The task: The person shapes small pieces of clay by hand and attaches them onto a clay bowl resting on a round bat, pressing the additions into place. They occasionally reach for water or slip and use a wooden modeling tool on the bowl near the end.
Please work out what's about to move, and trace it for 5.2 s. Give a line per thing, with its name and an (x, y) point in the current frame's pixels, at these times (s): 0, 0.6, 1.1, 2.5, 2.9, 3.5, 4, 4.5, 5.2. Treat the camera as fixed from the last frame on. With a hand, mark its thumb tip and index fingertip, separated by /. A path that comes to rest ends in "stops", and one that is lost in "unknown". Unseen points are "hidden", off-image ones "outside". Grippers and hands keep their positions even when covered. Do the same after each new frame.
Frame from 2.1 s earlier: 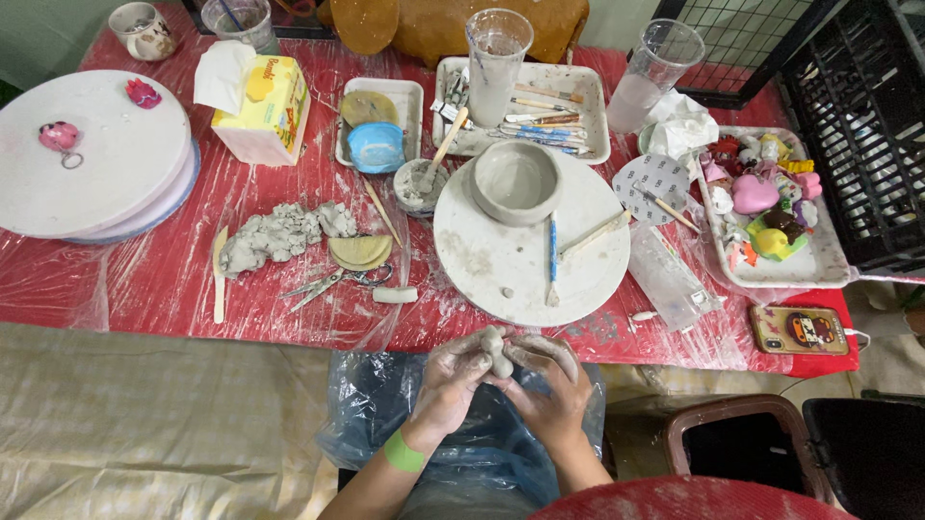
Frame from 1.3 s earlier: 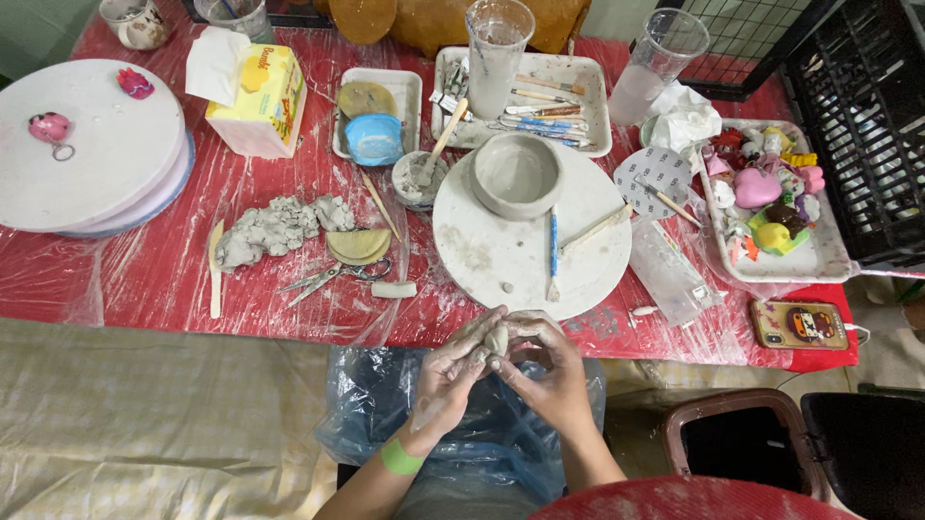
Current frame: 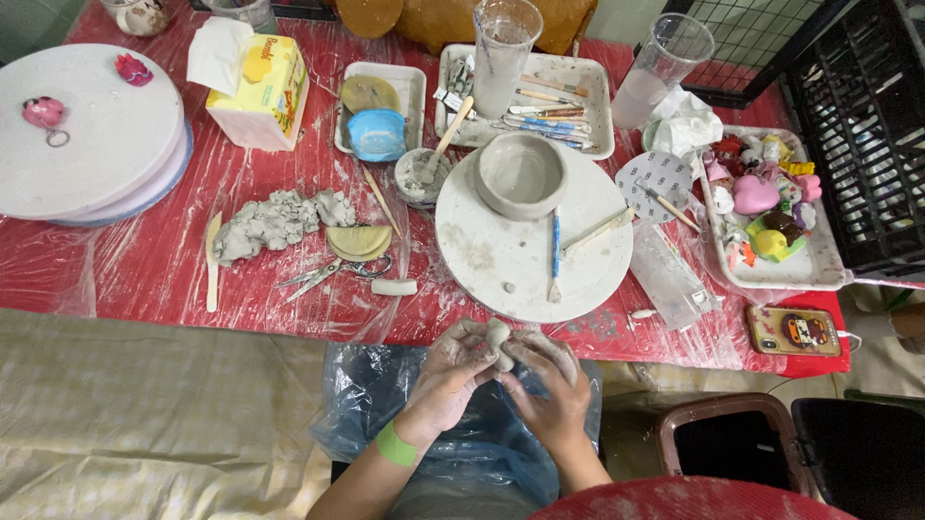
left hand: (488, 351)/(495, 329) (486, 347)/(493, 330) (491, 356)/(486, 315) (489, 358)/(499, 314) (483, 351)/(493, 313) (480, 359)/(485, 326) (491, 366)/(480, 328) (505, 369)/(496, 321) (497, 369)/(495, 317)
right hand: (497, 374)/(516, 347) (506, 372)/(519, 343) (512, 373)/(522, 347) (500, 375)/(523, 349) (500, 376)/(517, 342) (512, 377)/(516, 344) (518, 368)/(521, 346) (513, 371)/(519, 341) (510, 375)/(518, 346)

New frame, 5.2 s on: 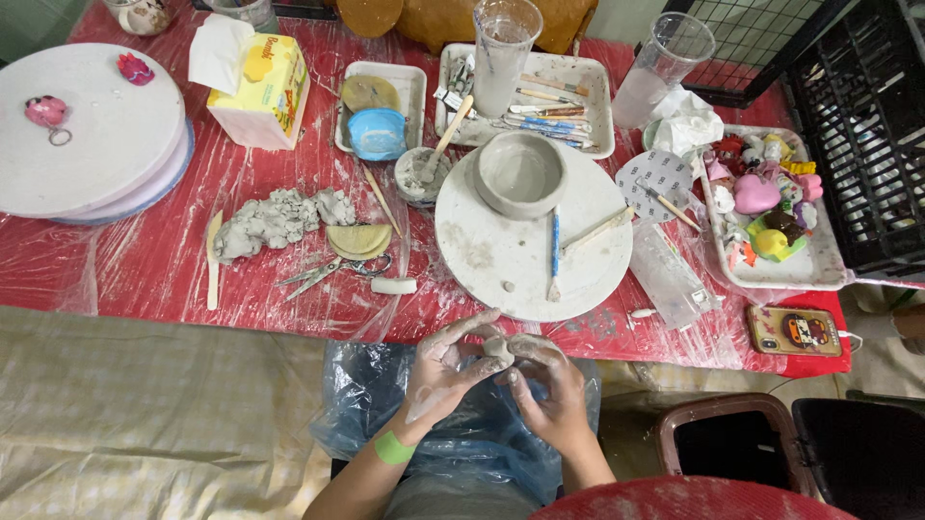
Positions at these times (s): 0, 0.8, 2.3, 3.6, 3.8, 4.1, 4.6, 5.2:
left hand: (497, 368)/(494, 316) (494, 364)/(490, 324) (496, 369)/(488, 335) (484, 356)/(505, 328) (482, 354)/(503, 330) (488, 358)/(509, 337) (491, 365)/(510, 336) (479, 350)/(497, 333)
right hand: (510, 374)/(517, 345) (525, 369)/(516, 338) (520, 371)/(536, 353) (509, 365)/(519, 336) (505, 365)/(520, 336) (515, 363)/(521, 336) (528, 343)/(528, 341) (503, 360)/(503, 325)

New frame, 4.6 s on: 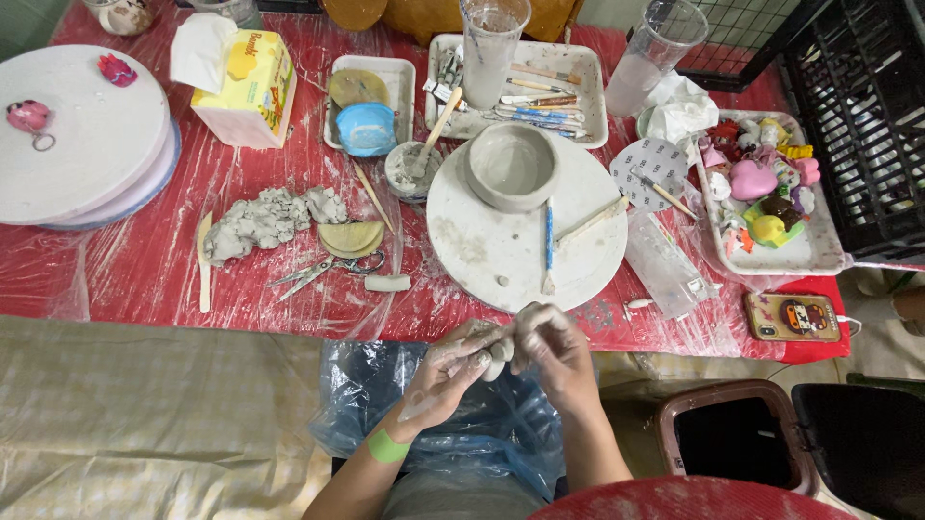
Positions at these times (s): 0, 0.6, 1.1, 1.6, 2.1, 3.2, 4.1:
small gray clay figure: (496, 357) (477, 346) (475, 345) (475, 331) (455, 324) (462, 325) (440, 318)
tiny gray clay bit: (502, 280) (502, 280) (502, 280) (502, 280) (502, 280) (499, 346) hidden
left hand: (488, 360)/(507, 330) (476, 345)/(494, 327) (473, 348)/(463, 289) (473, 343)/(468, 286) (451, 331)/(458, 292) (462, 344)/(454, 312) (442, 326)/(432, 290)
right hand: (525, 337)/(525, 334) (501, 354)/(500, 319) (474, 365)/(491, 329) (482, 360)/(497, 323) (511, 294)/(512, 270) (507, 354)/(514, 336) (571, 251)/(581, 241)

